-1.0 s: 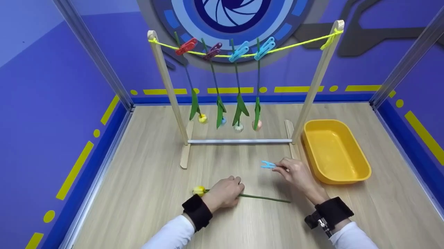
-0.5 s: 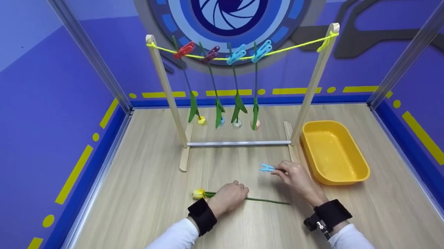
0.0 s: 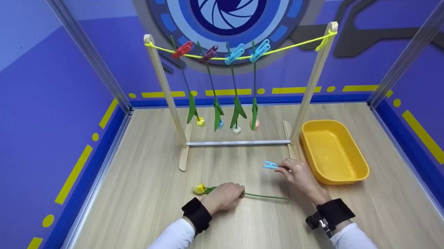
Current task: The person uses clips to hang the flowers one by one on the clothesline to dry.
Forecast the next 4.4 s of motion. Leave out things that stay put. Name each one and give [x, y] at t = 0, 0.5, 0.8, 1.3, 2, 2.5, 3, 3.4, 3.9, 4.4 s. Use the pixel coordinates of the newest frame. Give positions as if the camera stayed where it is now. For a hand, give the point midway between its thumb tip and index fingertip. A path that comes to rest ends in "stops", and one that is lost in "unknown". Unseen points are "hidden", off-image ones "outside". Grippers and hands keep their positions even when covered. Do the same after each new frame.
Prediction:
yellow tulip with green stem: [246, 194] [243, 189] [241, 179] [243, 166] [252, 139] [258, 120] [265, 105] [269, 99] stops
light blue clothespin: [271, 165] [274, 161] [274, 164] [274, 165] [272, 167] [273, 167] [274, 168] [275, 169] [279, 165] [293, 143]
left hand: [243, 199] [239, 194] [239, 187] [243, 174] [254, 149] [264, 129] [272, 112] [275, 107] stops
right hand: [279, 172] [281, 168] [281, 170] [280, 172] [278, 173] [279, 173] [281, 175] [282, 174] [288, 168] [302, 147]

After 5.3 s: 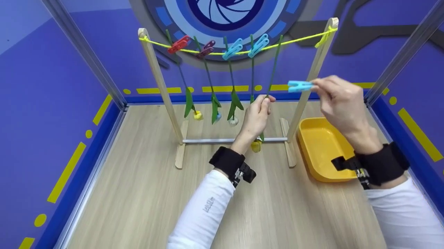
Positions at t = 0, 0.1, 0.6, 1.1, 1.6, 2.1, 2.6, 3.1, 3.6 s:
light blue clothespin: [300, 86] [301, 80] [295, 64] [298, 40] [296, 38] [292, 41] [287, 42] [287, 48] [285, 48]
right hand: [313, 89] [314, 81] [309, 64] [311, 41] [312, 35] [308, 36] [300, 37] [301, 44] [300, 45]

